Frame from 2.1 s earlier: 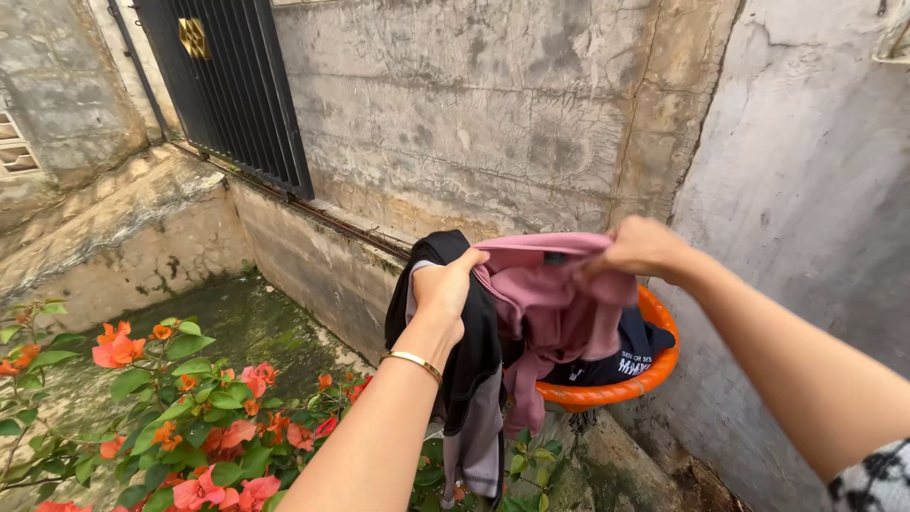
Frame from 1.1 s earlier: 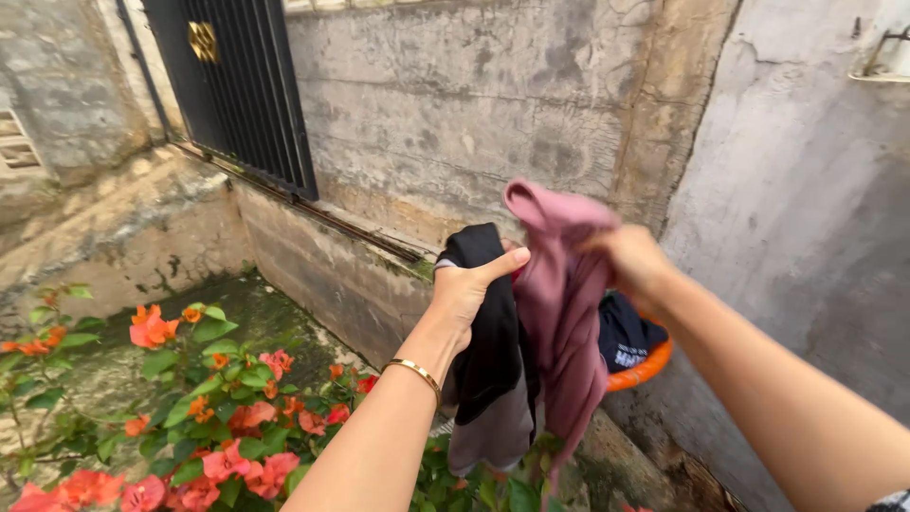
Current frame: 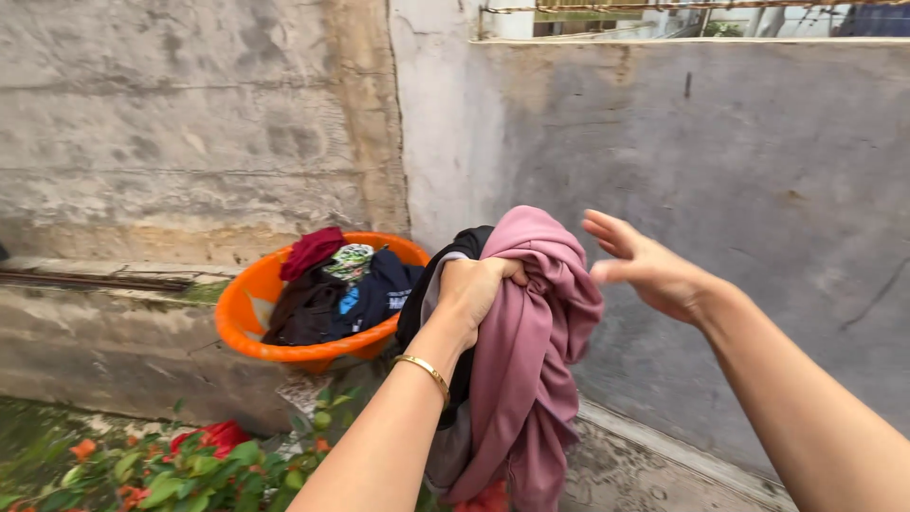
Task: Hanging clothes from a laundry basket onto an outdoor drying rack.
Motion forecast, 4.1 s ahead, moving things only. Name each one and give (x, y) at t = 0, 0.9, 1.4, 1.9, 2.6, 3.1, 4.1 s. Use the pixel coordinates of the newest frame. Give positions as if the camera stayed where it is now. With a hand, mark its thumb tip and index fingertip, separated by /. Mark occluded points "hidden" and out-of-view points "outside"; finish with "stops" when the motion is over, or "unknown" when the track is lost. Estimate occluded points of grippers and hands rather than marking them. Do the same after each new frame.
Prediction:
pink garment: (529, 341) (550, 326) (566, 336) (542, 369) (505, 241) (504, 237) (471, 245)
black and grey garment: (444, 306) (497, 269) (487, 295) (478, 319) (440, 301) (512, 350) (502, 333)
left hand: (520, 276)/(519, 279) (553, 241)/(565, 251) (556, 238)/(599, 268) (572, 308)/(547, 314) (521, 220)/(519, 234) (498, 216)/(507, 220) (450, 219)/(458, 219)
right hand: (593, 274)/(590, 216) (534, 203)/(527, 221) (608, 196)/(567, 204) (522, 242)/(527, 251) (494, 323)/(570, 223) (522, 298)/(520, 292) (540, 366)/(538, 341)

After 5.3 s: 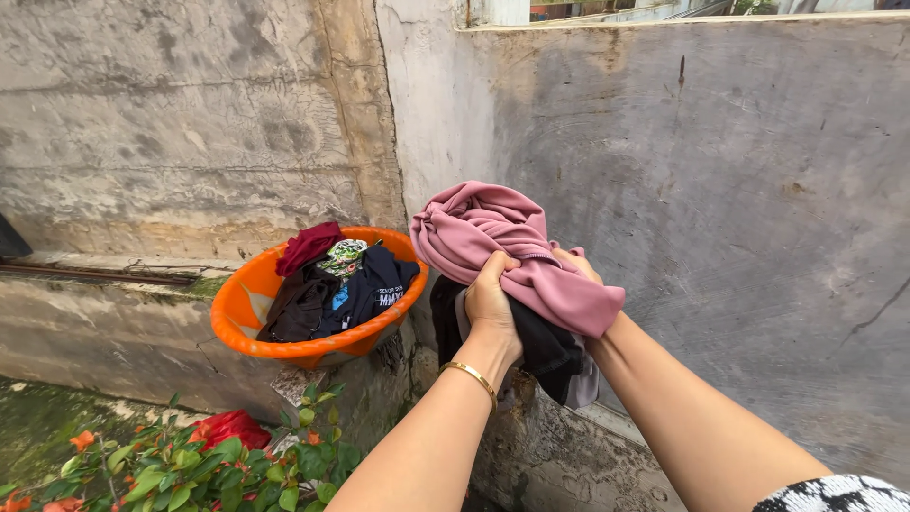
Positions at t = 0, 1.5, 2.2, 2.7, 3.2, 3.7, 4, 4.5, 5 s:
pink garment: (505, 256) (453, 263) (109, 322) (199, 371) (191, 382) (195, 382) (223, 382) (158, 389) (162, 418)
black and grey garment: (533, 348) (491, 369) (170, 432) (171, 463) (177, 460) (179, 462) (205, 463) (241, 463) (241, 507)
dark brown trousers: (296, 309) (296, 309) (296, 309) (296, 309) (296, 309) (264, 322) (274, 316) (235, 332) (281, 389)
left hand: (510, 258)/(514, 263) (443, 263)/(445, 273) (48, 307)/(81, 302) (130, 339)/(144, 340) (137, 357)/(147, 356) (140, 364)/(152, 366) (159, 357)/(180, 354) (202, 330)/(250, 347) (219, 392)/(229, 393)
right hand: (620, 224)/(539, 237) (531, 296)/(496, 319) (322, 331)/(322, 347) (315, 293)/(314, 294) (256, 360)/(294, 287) (271, 289)/(284, 277) (273, 253)/(279, 258) (225, 374)/(218, 357) (292, 296)/(289, 312)

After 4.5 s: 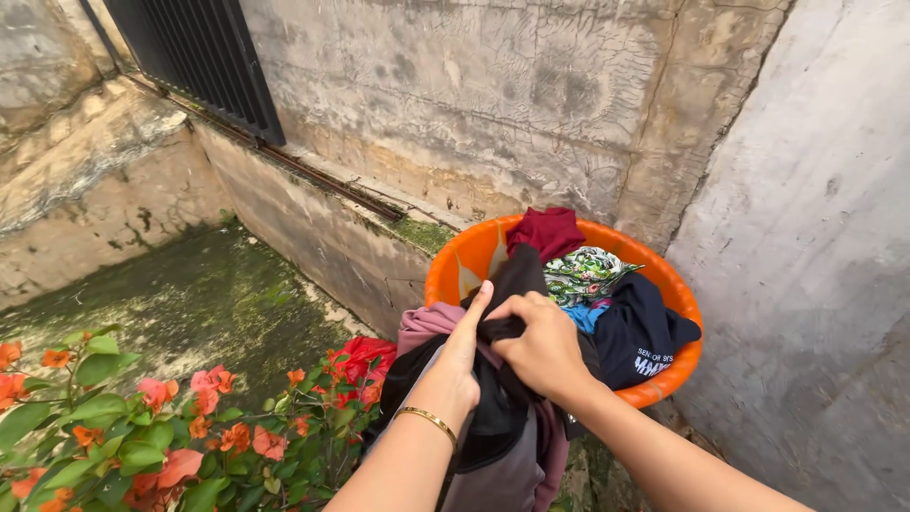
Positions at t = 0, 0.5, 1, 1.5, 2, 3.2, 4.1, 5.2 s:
pink garment: (434, 327) (417, 348) (422, 291) (430, 282) (468, 290) (545, 468) (541, 456) (569, 358)
black and grey garment: (491, 434) (464, 465) (480, 459) (458, 454) (481, 436) (478, 439) (451, 448) (480, 393)
dark brown trousers: (512, 299) (521, 366) (504, 322) (521, 315) (553, 334) (565, 336) (538, 337) (498, 230)
left hand: (488, 288)/(513, 316) (468, 345)/(472, 347) (451, 291)/(466, 290) (478, 291)/(492, 298) (516, 274)/(530, 306) (534, 315)/(542, 338) (513, 270)/(535, 290) (480, 206)/(511, 222)
right hand: (500, 341)/(496, 321) (561, 276)/(546, 290) (521, 295)/(496, 309) (514, 265)/(526, 267) (524, 226)/(556, 228) (539, 242)/(555, 228) (522, 201)/(509, 218) (591, 258)/(527, 288)

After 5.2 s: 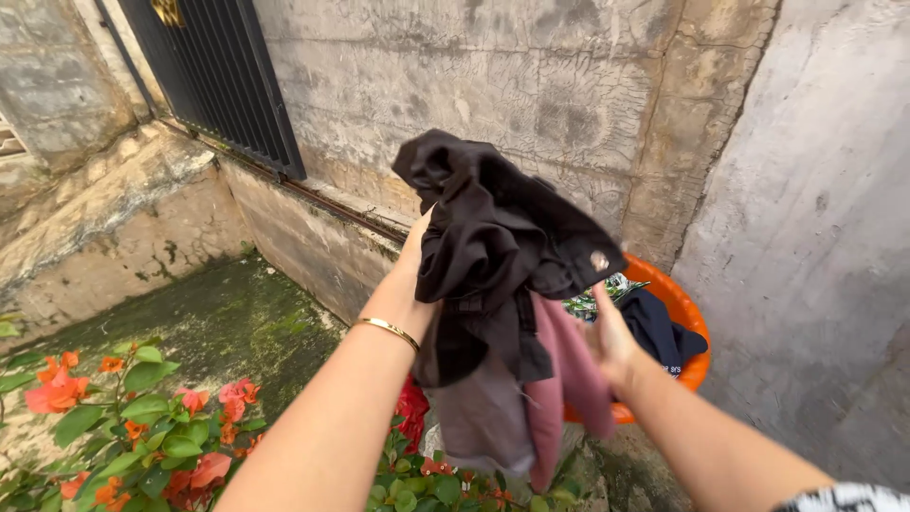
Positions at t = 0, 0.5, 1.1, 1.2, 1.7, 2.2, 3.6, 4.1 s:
pink garment: (566, 377) (503, 395) (493, 462) (510, 459) (498, 446) (505, 427) (491, 437) (497, 443)
black and grey garment: (476, 412) (429, 387) (423, 429) (431, 439) (434, 453) (442, 447) (418, 452) (420, 460)
dark brown trousers: (491, 249) (507, 250) (520, 326) (514, 326) (467, 322) (467, 323) (457, 351) (458, 370)
green and white floral garment: (604, 296) (604, 296) (604, 296) (604, 296) (604, 296) (554, 242) (456, 227) (436, 239)
left hand: (476, 226)/(507, 240) (484, 198)/(514, 222) (501, 279)/(505, 300) (492, 279)/(506, 296) (439, 283)/(467, 296) (433, 287)/(457, 293) (414, 293)/(439, 295) (417, 283)/(442, 288)
right hand: (589, 276)/(528, 306) (617, 205)/(560, 228) (506, 242)/(516, 245) (500, 267)/(500, 251) (591, 274)/(589, 276) (547, 316)/(558, 265) (454, 243)/(442, 243) (450, 256)/(453, 242)

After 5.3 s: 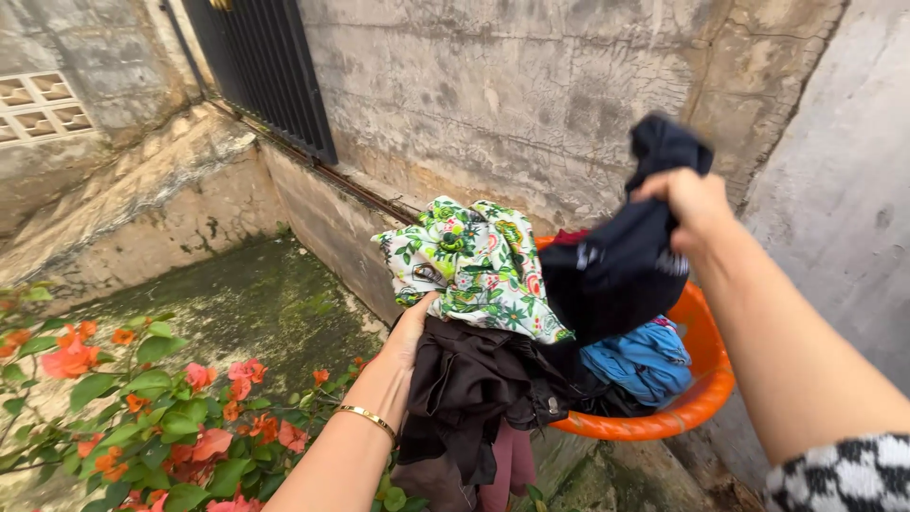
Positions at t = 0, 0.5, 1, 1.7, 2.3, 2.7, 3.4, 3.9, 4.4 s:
pink garment: (509, 466) (501, 457) (491, 459) (490, 453) (420, 511) outside hidden hidden hidden
black and grey garment: (429, 481) (423, 475) (414, 475) (409, 467) (334, 511) outside hidden hidden hidden
dark brown trousers: (469, 387) (463, 382) (455, 384) (452, 380) (393, 383) outside hidden hidden hidden
green and white floral garment: (472, 267) (467, 262) (462, 267) (470, 296) (402, 261) outside hidden hidden hidden
navy garment with white lettering: (626, 249) (566, 290) (566, 290) (566, 290) (566, 290) (566, 290) hidden hidden hidden
light blue shirt: (640, 363) (640, 363) (622, 294) (463, 249) (358, 191) outside hidden hidden hidden
left hand: (437, 289)/(458, 294) (431, 286)/(455, 289) (430, 290)/(453, 292) (426, 284)/(454, 292) (346, 253)/(402, 279) outside unknown
right hand: (642, 193)/(649, 185) (630, 326)/(645, 308) (642, 255)/(643, 255) (411, 186)/(434, 194) (417, 155)/(366, 162) outside unknown

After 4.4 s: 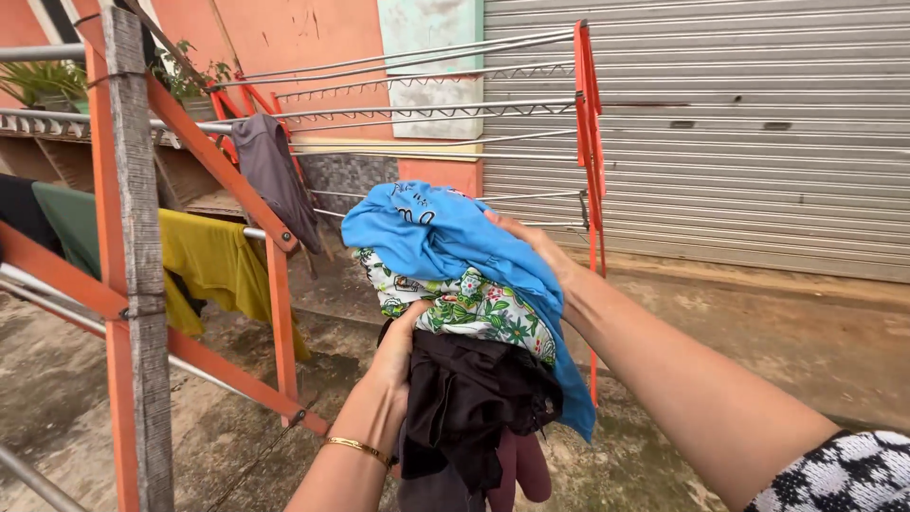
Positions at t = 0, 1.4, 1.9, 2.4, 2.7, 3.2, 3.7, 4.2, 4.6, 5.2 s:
pink garment: (519, 469) (447, 220) (379, 220) (325, 211) (314, 211) hidden hidden hidden hidden hidden
dark brown trousers: (469, 398) (411, 212) (344, 223) (294, 216) (292, 220) (305, 229) (311, 219) (314, 188) (291, 167) (243, 177)
green and white floral garment: (462, 306) (371, 167) (293, 177) (228, 181) (218, 193) (236, 207) (250, 197) (274, 148) (270, 101) (223, 135)
light blue shirt: (455, 242) (345, 133) (284, 136) (182, 117) (121, 77) (107, 174) stops
left hand: (430, 303)/(458, 303) (369, 177)/(375, 177) (291, 195)/(297, 193) (236, 198)/(238, 197) (236, 210)/(233, 211) (257, 219)/(249, 225) (265, 208)/(258, 214) (282, 178)/(291, 188) (277, 163)/(282, 171) (230, 175)/(234, 179)
right hand: (490, 213)/(463, 234) (361, 113)/(353, 117) (315, 106)/(296, 110) (198, 71)/(187, 78) (149, 20)/(142, 25) (129, 104)/(77, 95) (248, 135)/(204, 137) (274, 132)/(259, 138) (260, 94)/(248, 95) (164, 93)/(161, 96)

